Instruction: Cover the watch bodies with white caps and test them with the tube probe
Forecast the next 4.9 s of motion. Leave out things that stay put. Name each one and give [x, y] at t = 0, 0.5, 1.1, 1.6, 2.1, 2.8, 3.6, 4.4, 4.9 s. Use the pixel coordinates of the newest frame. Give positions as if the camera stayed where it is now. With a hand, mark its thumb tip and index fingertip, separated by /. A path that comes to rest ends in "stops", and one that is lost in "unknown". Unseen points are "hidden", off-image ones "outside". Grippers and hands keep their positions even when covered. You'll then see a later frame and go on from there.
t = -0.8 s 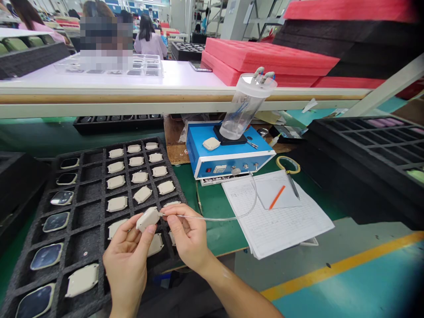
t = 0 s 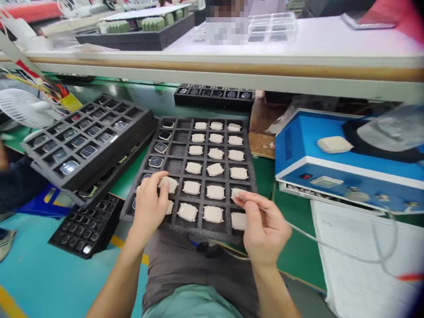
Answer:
beige smartwatch body: [151, 198] [148, 201] [232, 188] [224, 186] stops
clear tube probe: [290, 225] [294, 225] [298, 225] [288, 221] [289, 220] [289, 219] [289, 212] stops
left hand: [173, 183]/[174, 174] [144, 208]/[148, 200] [230, 191]/[219, 182] [228, 194]/[221, 183] [228, 194]/[221, 183] [230, 195]/[223, 182] [230, 192]/[219, 179] stops
right hand: [250, 202]/[244, 200] [249, 204]/[245, 201] [254, 199]/[245, 195] [249, 200]/[242, 195] [250, 200]/[243, 196] [248, 199]/[243, 195] [250, 193]/[242, 188] stops

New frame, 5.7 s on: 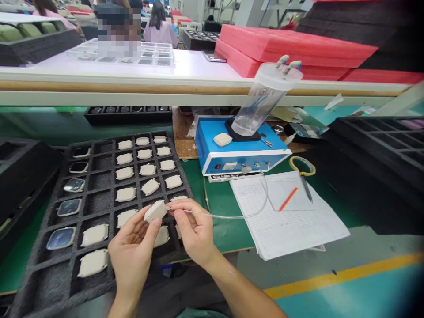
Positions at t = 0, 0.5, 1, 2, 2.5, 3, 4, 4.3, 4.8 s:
beige smartwatch body: [156, 212] [102, 212] [103, 205] stops
beige smartwatch body: [61, 238] [61, 242] [62, 246] [147, 216] [148, 217] [149, 215] [156, 209] [156, 210] [153, 212]
clear tube probe: [209, 216] [213, 226] [213, 226] [212, 222] [211, 222] [212, 221] [209, 215] stops
left hand: [163, 216]/[153, 206] [96, 213]/[98, 202] [62, 253]/[76, 238] [160, 217]/[150, 209] [161, 217]/[151, 209] [164, 217]/[151, 209] [161, 212]/[147, 204] [162, 214]/[147, 205] [163, 216]/[149, 208]
right hand: [179, 211]/[171, 209] [180, 221]/[176, 220] [180, 220]/[176, 218] [179, 218]/[172, 215] [178, 218]/[172, 215] [178, 217]/[172, 215] [177, 211]/[168, 209] stops

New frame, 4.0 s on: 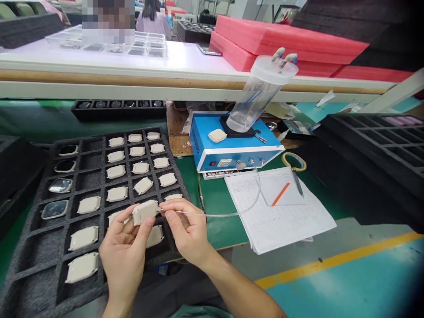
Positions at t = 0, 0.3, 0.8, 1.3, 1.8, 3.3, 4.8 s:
beige smartwatch body: [145, 212] [145, 213] [142, 216] [143, 214] [142, 213] [85, 191] [90, 183]
beige smartwatch body: [55, 209] [55, 209] [55, 209] [55, 209] [55, 209] hidden [154, 212]
clear tube probe: [201, 215] [201, 215] [201, 217] [201, 216] [199, 215] [200, 221] [204, 225]
left hand: [152, 214]/[137, 206] [152, 215]/[137, 207] [153, 218]/[139, 210] [153, 217]/[138, 208] [151, 217]/[135, 204] [91, 202]/[95, 187] [159, 219]/[154, 210]
right hand: [168, 212]/[159, 211] [168, 213]/[159, 211] [168, 215]/[160, 214] [168, 213]/[160, 212] [168, 213]/[160, 212] [165, 222]/[160, 222] [171, 219]/[162, 218]

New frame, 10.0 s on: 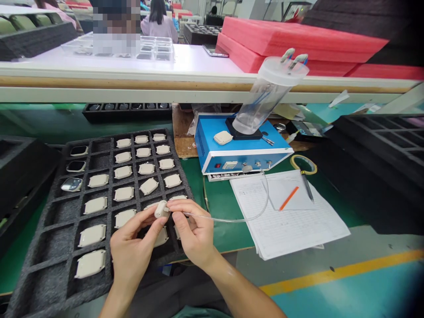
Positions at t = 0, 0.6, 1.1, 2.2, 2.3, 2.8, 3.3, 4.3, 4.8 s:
beige smartwatch body: [162, 209] [161, 211] [98, 161] [100, 165] stops
beige smartwatch body: [72, 185] [72, 185] hidden [85, 193] [112, 203] [152, 212] [153, 212] [156, 211] [157, 208]
left hand: [165, 216]/[160, 206] [165, 218]/[161, 208] [100, 159]/[110, 157] [87, 187]/[89, 175] [122, 200]/[118, 184] [159, 214]/[149, 203] [160, 217]/[151, 207] [162, 216]/[153, 207] [160, 213]/[149, 204]
right hand: [176, 212]/[168, 212] [176, 214]/[168, 214] [176, 221]/[170, 221] [180, 217]/[174, 217] [183, 215]/[176, 215] [182, 214]/[176, 212] [182, 214]/[175, 211] [181, 215]/[175, 213] [179, 211]/[172, 208]

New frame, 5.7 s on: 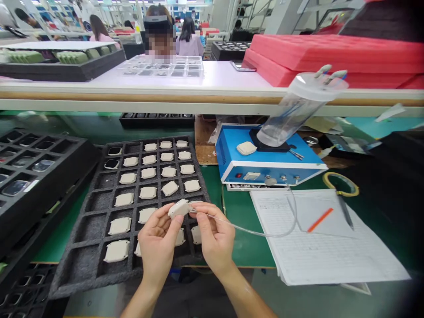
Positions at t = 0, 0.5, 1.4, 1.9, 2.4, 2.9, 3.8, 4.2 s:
beige smartwatch body: [179, 209] [176, 207] [132, 150] stops
beige smartwatch body: [111, 163] [111, 163] [112, 168] [130, 175] [184, 210] [185, 210] [184, 207] [183, 206]
left hand: [182, 214]/[174, 205] [178, 213]/[169, 204] [110, 173]/[116, 163] [125, 175]/[133, 171] [186, 215]/[186, 205] [187, 216]/[188, 204] [188, 214]/[187, 202] [187, 213]/[185, 202]

